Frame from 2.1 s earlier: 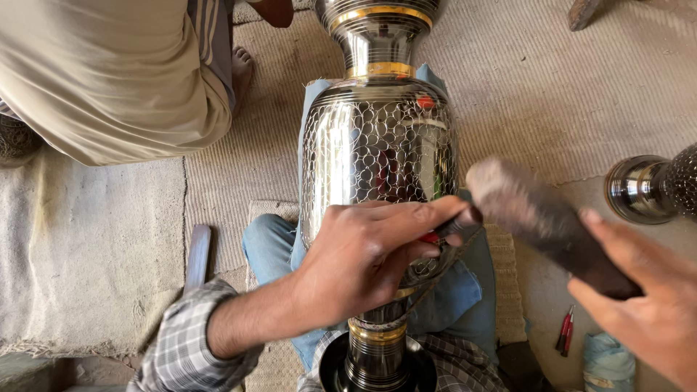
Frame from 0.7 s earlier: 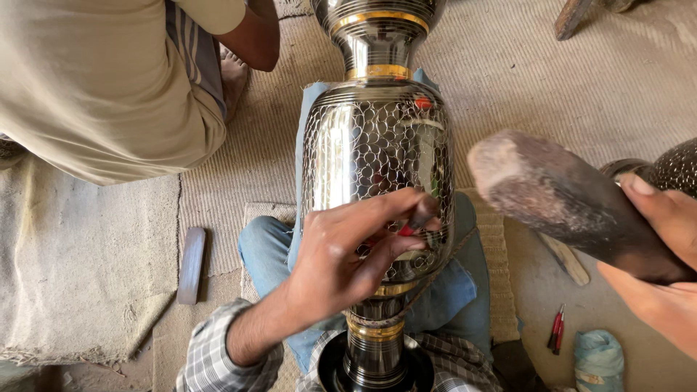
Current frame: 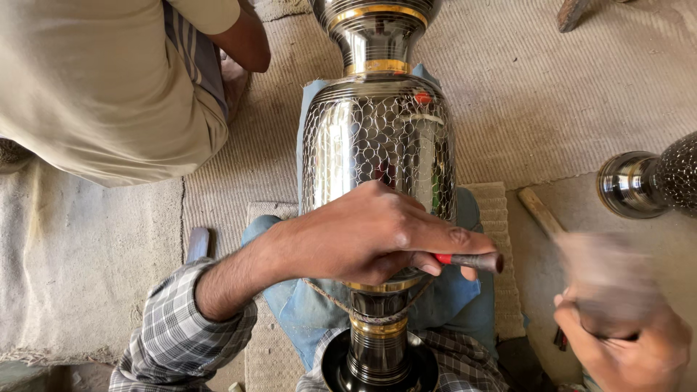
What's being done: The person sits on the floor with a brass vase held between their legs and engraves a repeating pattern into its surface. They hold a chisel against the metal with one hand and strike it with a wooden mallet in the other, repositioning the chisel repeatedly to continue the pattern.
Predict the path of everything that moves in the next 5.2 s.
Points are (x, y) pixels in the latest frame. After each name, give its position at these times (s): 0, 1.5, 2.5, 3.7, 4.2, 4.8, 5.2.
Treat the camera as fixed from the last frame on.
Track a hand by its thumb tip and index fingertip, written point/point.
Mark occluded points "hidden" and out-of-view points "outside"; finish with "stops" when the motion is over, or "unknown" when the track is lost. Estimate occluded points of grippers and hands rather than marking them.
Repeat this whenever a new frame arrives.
metal chisel with red band: (466, 260) (373, 247) (414, 278) (476, 322) (470, 322) (464, 324) (466, 333)
dark wooden mallet: (608, 285) (578, 279) outside (573, 334) (513, 316) (554, 348) outside
left hand: (430, 264)/(495, 244) (390, 261)/(378, 226) (419, 279)/(422, 264) (452, 319)/(514, 323) (444, 323)/(511, 333) (439, 327)/(502, 335) (439, 337)/(501, 339)
right hand: (566, 299)/(599, 264) (461, 289)/(525, 260) (600, 341)/(645, 345) (494, 321)/(551, 321) (485, 315)/(529, 314) (492, 312)/(520, 318) (519, 323)/(544, 337)

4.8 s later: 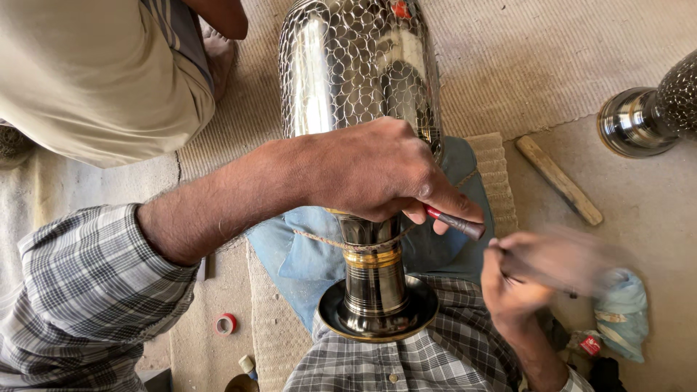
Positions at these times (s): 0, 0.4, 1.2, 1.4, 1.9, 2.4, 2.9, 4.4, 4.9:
metal chisel with red band: (452, 222) (452, 223) (471, 204) (471, 207) (464, 176) (405, 138) (380, 160) (411, 139) (464, 145)
dark wooden mallet: (555, 265) (615, 302) (598, 255) (572, 257) (615, 255) (535, 178) (529, 147) (525, 116) (564, 170)
left hand: (427, 230)/(492, 226) (426, 234)/(489, 220) (445, 217)/(509, 204) (442, 219)/(505, 207) (422, 199)/(487, 148) (405, 144)/(408, 113) (394, 167)/(379, 145) (409, 158)/(405, 117) (436, 166)/(475, 116)
right hand: (491, 240)/(519, 240) (517, 242)/(543, 251) (509, 254)/(590, 250) (512, 254)/(587, 250) (554, 236)/(639, 224) (530, 222)/(579, 168) (603, 199)/(576, 141) (616, 158)/(563, 86) (560, 213)/(585, 166)

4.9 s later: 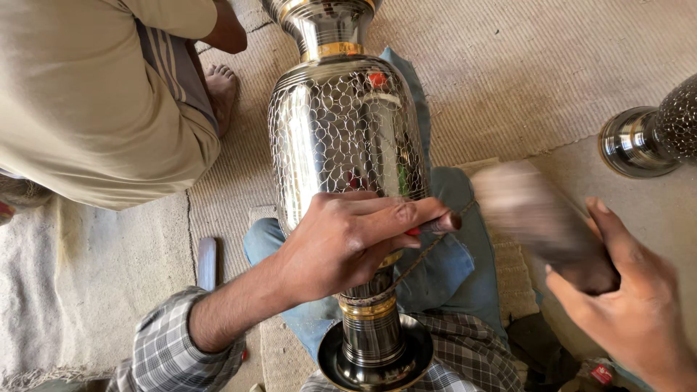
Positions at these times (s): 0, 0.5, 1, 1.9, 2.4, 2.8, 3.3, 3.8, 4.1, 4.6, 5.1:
metal chisel with red band: (433, 226) (447, 253) (454, 262) (437, 227) (400, 211) (341, 201) (391, 182) (415, 191) (434, 205) (442, 223) (458, 233)
dark wooden mallet: (544, 226) (514, 270) (520, 277) (611, 243) (501, 201) (475, 114) (482, 135) (597, 129) (621, 173) (518, 233) (543, 258)
left hand: (411, 242)/(440, 205) (423, 265)/(477, 241) (426, 271)/(482, 262) (411, 248)/(445, 208) (387, 214)/(407, 196) (362, 207)/(332, 184) (384, 209)/(381, 173) (393, 215)/(418, 168) (401, 225)/(439, 177) (395, 241)/(452, 206) (431, 247)/(484, 225)
right hand: (544, 268)/(563, 226) (512, 286)/(554, 267) (491, 299)/(529, 269) (536, 262)/(555, 249) (540, 236)/(540, 172) (538, 165)/(552, 67) (540, 169)/(495, 95) (562, 209)/(576, 192) (567, 242)/(582, 220) (538, 257)/(566, 218) (505, 285)/(547, 245)

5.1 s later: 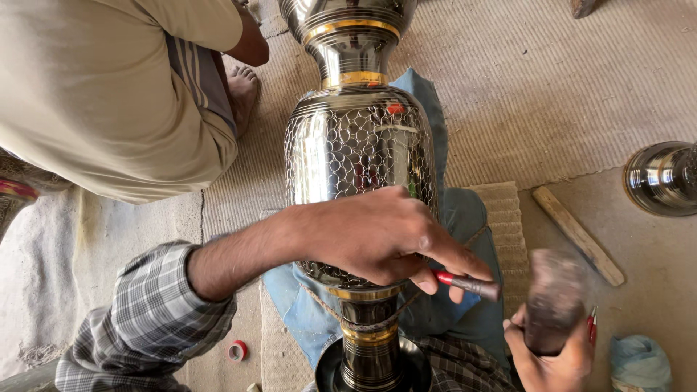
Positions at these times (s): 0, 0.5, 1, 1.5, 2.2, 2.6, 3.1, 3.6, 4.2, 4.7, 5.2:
metal chisel with red band: (466, 283) (462, 298) (456, 257) (412, 235) (343, 223) (389, 202) (423, 211) (440, 217) (450, 251) (403, 211) (360, 214)
dark wooden mallet: (553, 302) (535, 322) (618, 295) (507, 221) (522, 68) (498, 139) (664, 179) (555, 227) (602, 274) (515, 203) (479, 143)
left hand: (437, 294)/(494, 279) (428, 300)/(485, 303) (423, 274)/(480, 239) (396, 248)/(421, 198) (365, 231)/(336, 208) (389, 229)/(384, 187) (407, 237)/(427, 185) (427, 241)/(461, 203) (419, 269)/(473, 240) (393, 235)/(407, 178) (366, 231)/(356, 198)
right hand: (511, 324)/(558, 289) (522, 325)/(537, 327) (532, 286)/(560, 284) (555, 251)/(568, 206) (521, 166)/(466, 62) (553, 183)/(498, 109) (595, 236)/(620, 224) (554, 283)/(572, 208) (553, 285)/(571, 274) (563, 234)/(566, 188) (524, 187)/(492, 109)

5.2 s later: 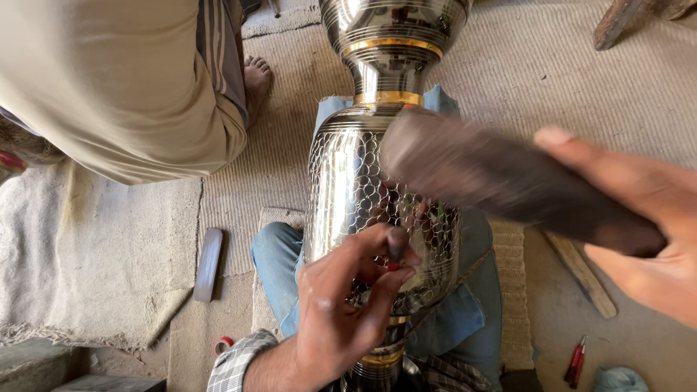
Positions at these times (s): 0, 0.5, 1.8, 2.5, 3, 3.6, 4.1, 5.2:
metal chisel with red band: (395, 248) (373, 250) (381, 240) (309, 231) (495, 249) (507, 266) (512, 280) (506, 312)
dark wooden mallet: (517, 183) (483, 214) (504, 198) (546, 253) (566, 312) (644, 353) (606, 306) (545, 324)
left hand: (398, 265)/(395, 233) (388, 259)/(369, 231) (389, 256)/(378, 221) (338, 240)/(332, 224) (487, 271)/(521, 222) (481, 295)/(535, 252) (483, 303)/(538, 263) (475, 325)/(545, 313)
right hand: (560, 234)/(537, 152) (566, 243)/(503, 167) (562, 223)/(504, 148) (513, 291)/(526, 262) (472, 346)/(513, 316) (574, 354)/(655, 331) (543, 336)/(605, 301) (519, 337)/(563, 332)

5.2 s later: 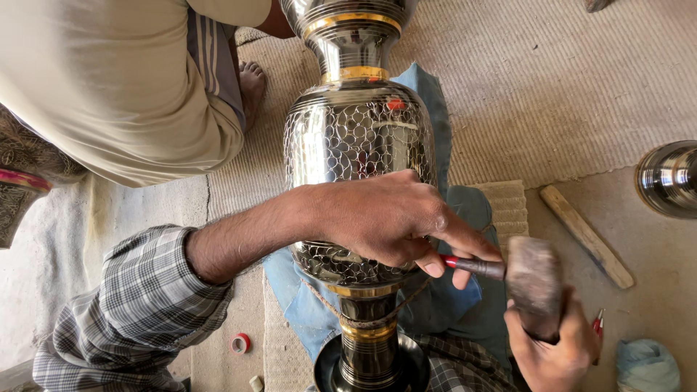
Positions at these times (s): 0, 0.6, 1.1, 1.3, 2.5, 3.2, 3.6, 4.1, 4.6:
metal chisel with red band: (473, 266) (465, 257) (431, 207) (416, 201) (451, 217) (465, 267) (461, 302) (444, 221) (436, 232)
dark wooden mallet: (535, 286) (535, 274) (586, 198) (573, 162) (579, 222) (573, 298) (569, 354) (551, 291) (629, 230)
left hand: (444, 281)/(510, 263) (444, 273)/(498, 254) (412, 228)/(442, 178) (401, 224)/(421, 178) (433, 243)/(470, 194) (437, 284)/(498, 258) (430, 303)/(486, 313) (429, 251)/(457, 199) (419, 250)/(453, 208)
right hand: (511, 303)/(552, 292) (516, 303)/(543, 284) (549, 261)/(571, 217) (556, 241)/(563, 180) (554, 276)/(579, 238) (509, 316)/(543, 302) (512, 310)/(538, 313) (499, 297)/(553, 280) (566, 283)/(600, 234)

